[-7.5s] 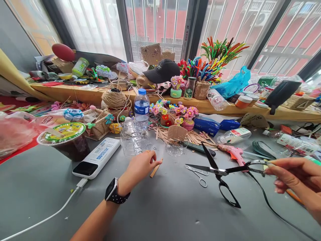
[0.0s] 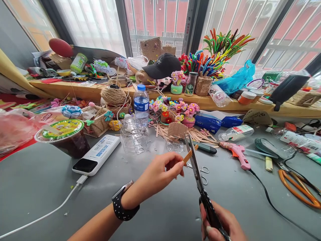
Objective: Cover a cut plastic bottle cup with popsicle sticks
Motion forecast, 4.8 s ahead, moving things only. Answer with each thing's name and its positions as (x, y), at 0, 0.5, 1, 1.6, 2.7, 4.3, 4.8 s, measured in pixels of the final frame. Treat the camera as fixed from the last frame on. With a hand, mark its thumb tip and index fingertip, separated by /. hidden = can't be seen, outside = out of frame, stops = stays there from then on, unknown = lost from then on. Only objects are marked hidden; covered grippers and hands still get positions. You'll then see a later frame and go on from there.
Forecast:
large black scissors: hidden hidden (210, 193) (210, 190) (206, 188) hidden (202, 188)
wooden popsicle stick: (189, 156) (198, 160) (201, 164) (199, 163) (195, 166) (193, 165) (193, 166)
left hand: (186, 164)/(185, 170) (195, 165)/(195, 175) (200, 167)/(200, 177) (200, 165)/(195, 177) (196, 169)/(195, 176) (193, 166)/(190, 177) (195, 168)/(193, 175)

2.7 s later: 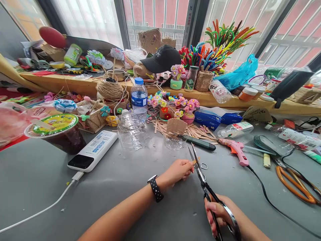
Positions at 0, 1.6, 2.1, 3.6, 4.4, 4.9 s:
large black scissors: (205, 185) hidden (201, 185) (221, 188) (231, 179) (233, 183)
wooden popsicle stick: (194, 163) (192, 162) (191, 163) (178, 155) (176, 153) (176, 153)
left hand: (195, 166)/(193, 172) (192, 163)/(189, 173) (194, 164)/(191, 172) (181, 154)/(180, 165) (175, 150)/(178, 161) (174, 151)/(177, 162)

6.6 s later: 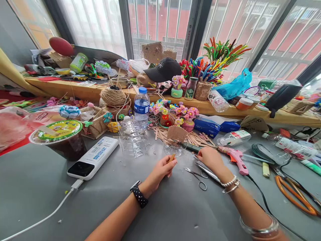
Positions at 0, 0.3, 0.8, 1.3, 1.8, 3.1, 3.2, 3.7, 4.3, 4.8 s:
wooden popsicle stick: (172, 159) (172, 162) (174, 165) (176, 167) (178, 167) (178, 164) (178, 163) (183, 165) (182, 167) (186, 171)
short popsicle stick piece: (196, 156) (185, 162) (182, 165) (182, 166) (184, 166) (191, 161) (189, 163) (184, 163) (185, 165) (189, 169)
left hand: (178, 161)/(175, 164) (181, 163)/(180, 167) (183, 167)/(175, 174) (184, 169)/(174, 176) (184, 169)/(180, 178) (180, 164)/(183, 163) (181, 165)/(181, 166) (183, 168)/(187, 167) (185, 173)/(183, 175) (185, 171)/(184, 172)
right hand: (201, 155)/(199, 158) (188, 161)/(186, 163) (183, 167)/(182, 169) (183, 168)/(180, 169) (185, 167)/(183, 172) (192, 163)/(190, 163) (190, 164)/(189, 165) (184, 168)/(184, 170) (184, 168)/(182, 170) (190, 163)/(188, 166)

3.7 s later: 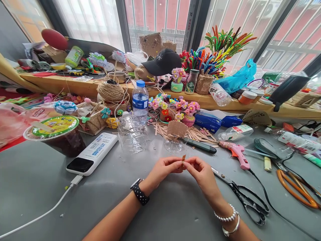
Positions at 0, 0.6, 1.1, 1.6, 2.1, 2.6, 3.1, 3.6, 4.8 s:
wooden popsicle stick: (183, 159) (182, 162) (186, 165) (206, 151) (222, 142) (198, 157) (223, 146) (252, 153) (230, 144)
short popsicle stick piece: (184, 158) (183, 160) (187, 164) hidden hidden hidden hidden hidden hidden
left hand: (183, 162)/(187, 162) (184, 167)/(183, 169) (185, 165)/(184, 167) (180, 158)/(183, 165) (181, 159)/(182, 168) (200, 174)/(198, 158) (150, 149)/(152, 151) (90, 135)/(90, 142) (153, 157)/(159, 165)
right hand: (184, 162)/(184, 165) (184, 163)/(181, 164) (190, 158)/(188, 160) (206, 155)/(202, 151) (224, 143)/(220, 141) (205, 160)/(199, 159) (223, 149)/(221, 146) (255, 148)/(257, 147) (240, 144)/(235, 142)

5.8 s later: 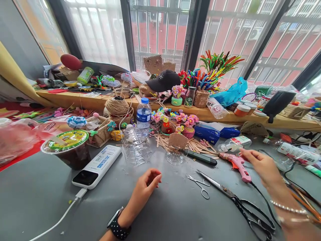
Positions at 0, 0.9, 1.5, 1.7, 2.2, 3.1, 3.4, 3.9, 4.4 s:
wooden popsicle stick: hidden hidden hidden (164, 149) (164, 161) (139, 155) stops
left hand: (162, 176)/(161, 177) (162, 151)/(165, 144) (163, 154)/(165, 148) (163, 155)/(164, 152) (165, 165)/(171, 158) (138, 168)/(144, 161) stops
right hand: (242, 151)/(239, 154) (208, 175)/(210, 191) (204, 178)/(206, 193) (203, 179)/(205, 194) (202, 180)/(204, 195) (202, 181)/(205, 196) stops

